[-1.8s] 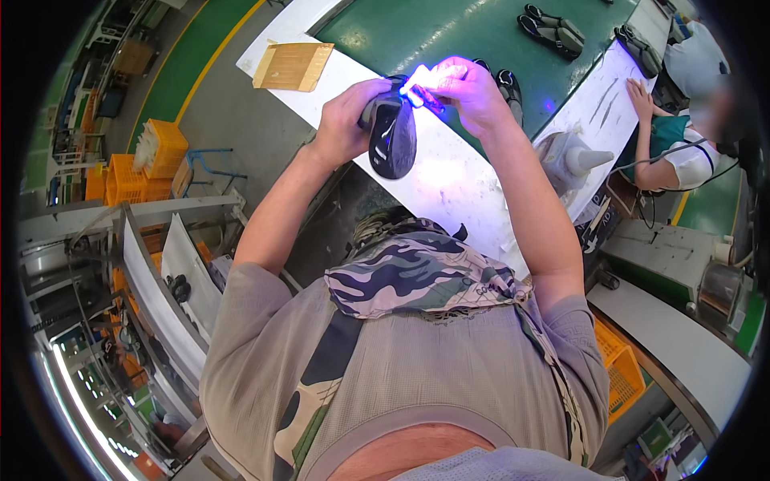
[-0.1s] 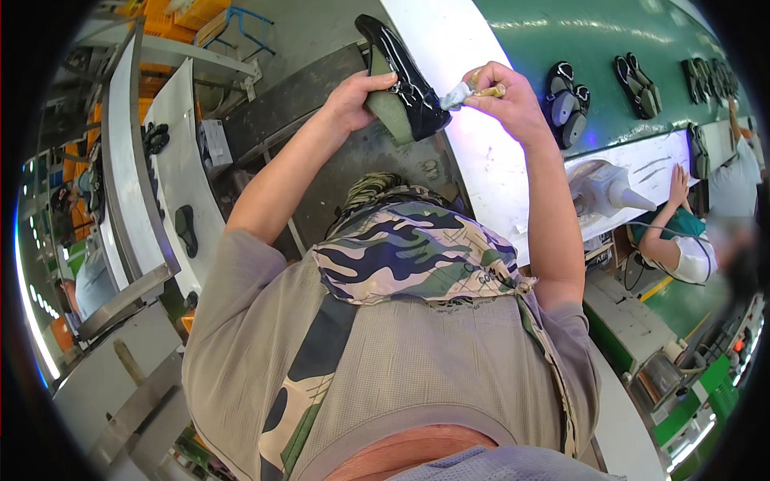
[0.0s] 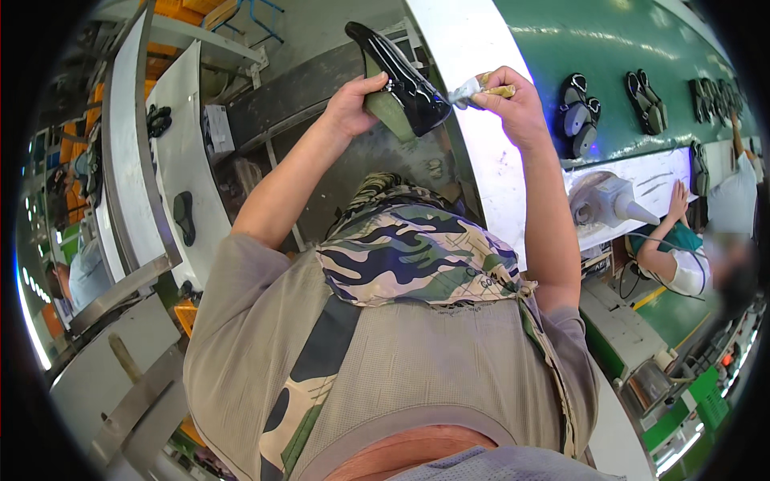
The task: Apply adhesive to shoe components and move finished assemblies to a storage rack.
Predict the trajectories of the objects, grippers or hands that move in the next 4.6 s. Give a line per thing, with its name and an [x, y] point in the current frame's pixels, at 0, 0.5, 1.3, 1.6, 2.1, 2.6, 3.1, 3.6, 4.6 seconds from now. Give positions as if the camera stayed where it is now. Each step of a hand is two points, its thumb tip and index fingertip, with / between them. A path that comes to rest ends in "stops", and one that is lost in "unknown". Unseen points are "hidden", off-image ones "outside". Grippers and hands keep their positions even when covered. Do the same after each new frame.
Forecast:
adhesive brush: [481, 91] [374, 100] [405, 109] [486, 131] [567, 213] [589, 191] [605, 218] [625, 147] [590, 101]
glossy black shoe on green last: [398, 82] [295, 118] hidden hidden hidden hidden hidden hidden hidden
glossy black shoe on green last: [571, 105] [571, 105] [571, 105] [571, 105] [571, 105] [593, 88] [642, 93] [579, 97] [540, 126]
left hand: [385, 76]/[399, 73] [301, 127]/[296, 113] [208, 213]/[215, 216] [344, 118]/[345, 115] [564, 123]/[550, 118] [591, 103]/[585, 102] [621, 87]/[630, 94] [580, 112]/[604, 96] [535, 103]/[569, 88]
right hand: [474, 100]/[487, 93] [368, 100]/[376, 96] [404, 108]/[410, 107] [489, 126]/[494, 132] [571, 211]/[573, 218] [590, 189]/[591, 196] [607, 215]/[607, 221] [625, 146]/[629, 150] [589, 97]/[595, 97]

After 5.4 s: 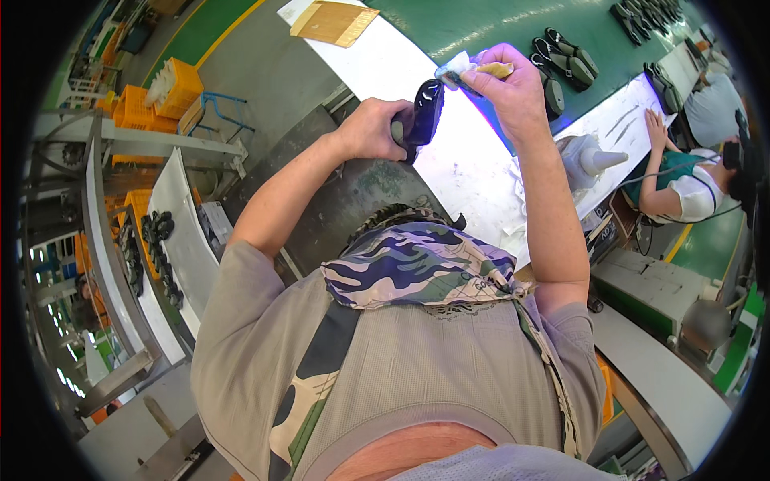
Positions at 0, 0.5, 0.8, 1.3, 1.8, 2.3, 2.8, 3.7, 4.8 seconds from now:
adhesive brush: [474, 71] [350, 79] [294, 124] [275, 170] [275, 165] [256, 187] [331, 158] [545, 202] [549, 71]
glossy black shoe on green last: [420, 118] [321, 166] [277, 185] [249, 194] [240, 209] [222, 238] [199, 287] hidden hidden
glossy black shoe on green last: [549, 89] [549, 89] [549, 89] [549, 89] [549, 89] [549, 89] [549, 89] [549, 89] [466, 76]
left hand: [402, 151]/[411, 120] [332, 191]/[341, 156] [294, 193]/[305, 172] [259, 190]/[269, 184] [240, 208]/[249, 195] [235, 233]/[233, 227] [205, 285]/[211, 289] [539, 101]/[519, 102] [469, 71]/[480, 44]
right hand: [465, 74]/[477, 67] [347, 86]/[358, 77] [294, 128]/[299, 119] [280, 176]/[280, 165] [275, 171]/[280, 161] [256, 188]/[259, 183] [326, 160]/[329, 156] [545, 200]/[550, 205] [542, 70]/[553, 73]

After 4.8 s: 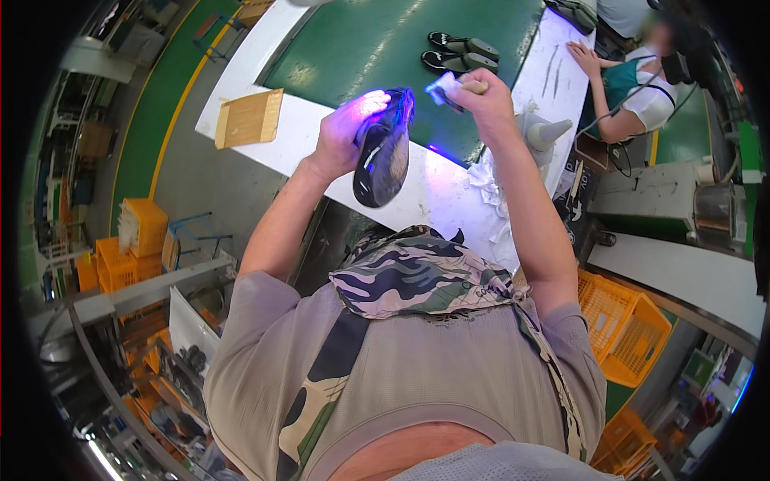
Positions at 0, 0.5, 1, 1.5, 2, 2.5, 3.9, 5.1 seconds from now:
adhesive brush: [457, 88] [377, 114] [394, 97] [404, 86] [394, 128] [414, 162] [327, 227] [422, 182]
glossy black shoe on green last: [384, 149] [349, 175] [366, 153] [371, 172] [366, 184] [367, 174] [272, 292] hidden
left hand: [385, 133]/[381, 104] [343, 155]/[339, 130] [360, 183]/[356, 145] [372, 204]/[374, 167] [369, 192]/[377, 174] [355, 166]/[366, 163] [295, 283]/[276, 273] [310, 225]/[308, 220]
right hand: [450, 92]/[462, 87] [382, 112]/[385, 102] [398, 102]/[404, 91] [403, 91]/[411, 81] [393, 136]/[405, 125] [415, 173]/[422, 158] [326, 230]/[329, 222] [423, 177]/[430, 178]

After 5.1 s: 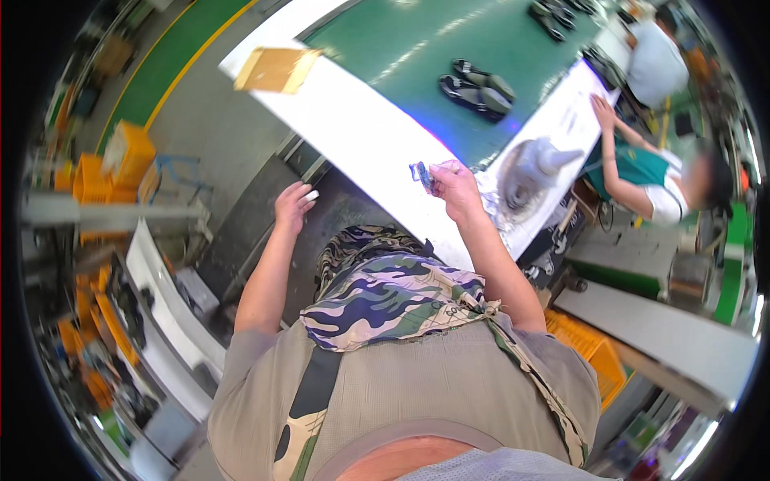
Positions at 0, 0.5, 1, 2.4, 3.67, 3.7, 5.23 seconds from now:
adhesive brush: [428, 174] [513, 221] [505, 207] [457, 110] [331, 182] [327, 187] [254, 249]
glossy black shoe on green last: [473, 97] [473, 97] [460, 106] [412, 150] [312, 221] [306, 224] [222, 295]
left hand: [302, 188]/[302, 184] [476, 101]/[457, 120] [468, 118]/[468, 121] [412, 136]/[423, 107] [321, 232]/[334, 204] [315, 233]/[328, 205] [247, 285]/[231, 277]
right hand: [431, 169]/[436, 173] [513, 218]/[517, 222] [506, 207]/[510, 211] [458, 109]/[466, 106] [334, 185]/[341, 174] [330, 191]/[335, 180] [252, 252]/[256, 244]

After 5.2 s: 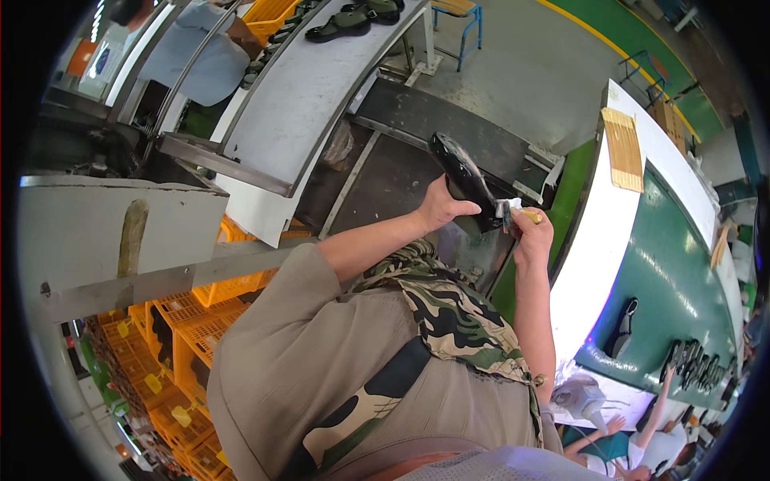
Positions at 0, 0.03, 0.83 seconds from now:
adhesive brush: [519, 210] [516, 207] [548, 256]
left hand: [476, 208]/[474, 181] [470, 205]/[468, 181] [304, 165]/[307, 168]
right hand: [515, 210]/[524, 212] [513, 206]/[522, 209] [548, 257]/[551, 258]

